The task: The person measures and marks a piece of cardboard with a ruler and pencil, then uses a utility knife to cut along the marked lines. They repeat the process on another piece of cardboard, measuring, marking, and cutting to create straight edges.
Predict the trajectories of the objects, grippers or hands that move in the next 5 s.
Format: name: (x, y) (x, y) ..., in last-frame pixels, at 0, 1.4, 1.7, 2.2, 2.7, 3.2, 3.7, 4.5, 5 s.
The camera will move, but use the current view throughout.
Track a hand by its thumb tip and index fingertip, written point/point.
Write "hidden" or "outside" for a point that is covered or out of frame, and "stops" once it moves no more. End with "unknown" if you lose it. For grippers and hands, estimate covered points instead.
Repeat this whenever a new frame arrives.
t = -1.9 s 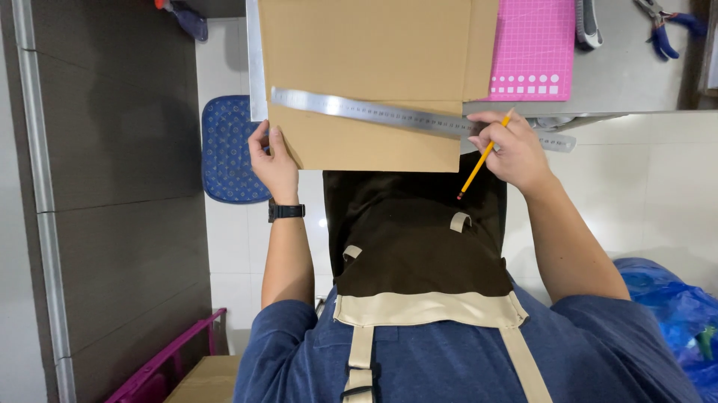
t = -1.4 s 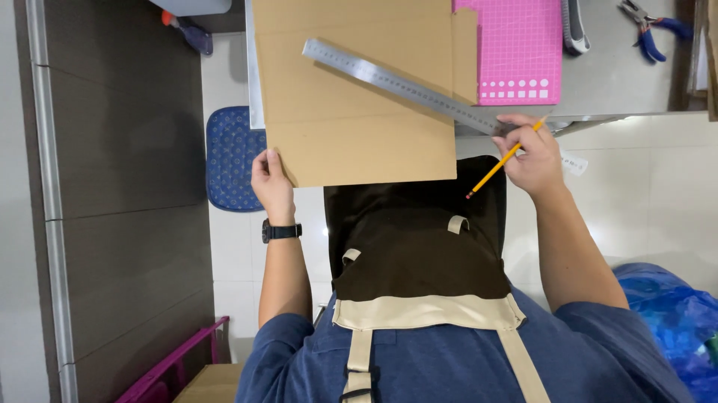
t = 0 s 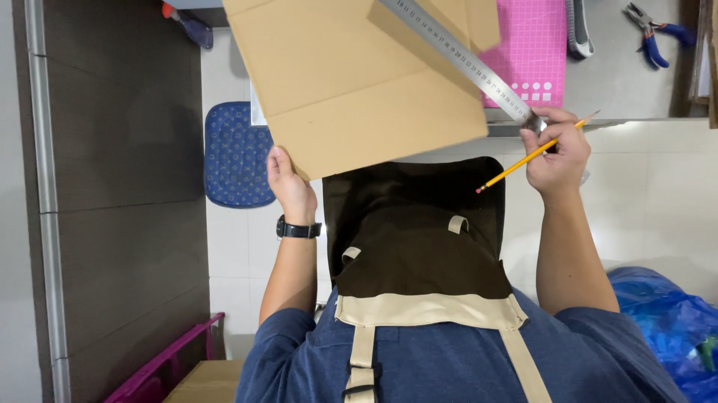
flattened brown cardboard box: (357, 54) (375, 67) (372, 67) (376, 72) (399, 89) (390, 71) (382, 77) stops
steel ruler: (477, 71) (431, 88) (427, 81) (457, 79) (451, 35) (475, 17) stops
yellow pencil: (535, 153) (502, 149) (496, 143) (536, 151) (534, 82) (523, 64) (527, 67) (517, 79) (518, 79)
left hand: (274, 149)/(281, 144) (397, 176)/(389, 166) (347, 161)/(351, 162) (317, 138)/(307, 123) (304, 81)/(304, 59) outside outside outside outside
right hand: (524, 124)/(543, 146) (486, 127)/(506, 140) (481, 121)/(501, 133) (519, 124)/(540, 142) (512, 70)/(540, 68) (509, 46)/(529, 48) (511, 48)/(528, 49) (510, 54)/(526, 58) (510, 51)/(525, 57)

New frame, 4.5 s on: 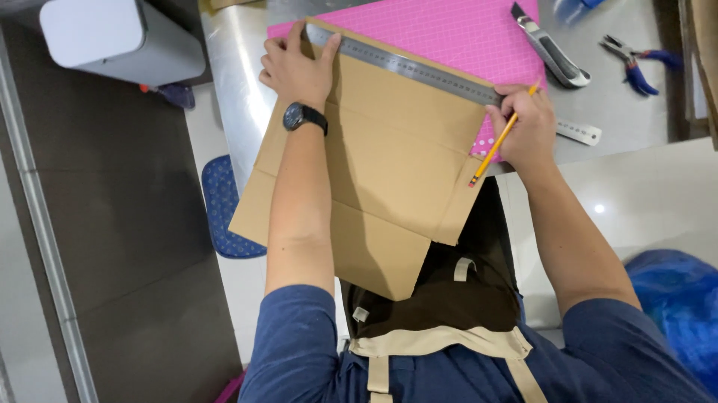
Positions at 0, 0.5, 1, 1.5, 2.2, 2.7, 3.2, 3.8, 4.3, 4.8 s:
yellow pencil: (504, 134) (504, 136) (505, 135) (500, 69) (488, 69) stops
right hand: (492, 109)/(508, 115) (491, 108)/(507, 115) (491, 108)/(507, 116) (460, 55)/(444, 51) (444, 58)/(449, 67) stops

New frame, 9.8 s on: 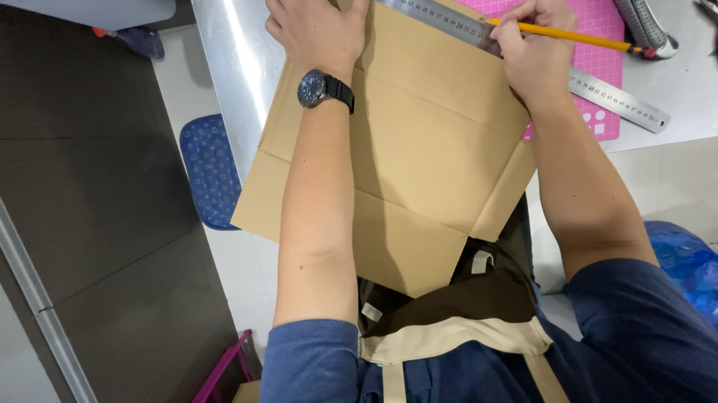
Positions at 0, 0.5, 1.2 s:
steel ruler: (500, 43) (508, 48) (550, 61)
yellow pencil: (570, 36) (562, 99) (616, 164)
left hand: outside outside (286, 234)/(278, 245)
right hand: (505, 20)/(499, 33) (537, 71)/(547, 71) (611, 121)/(638, 135)

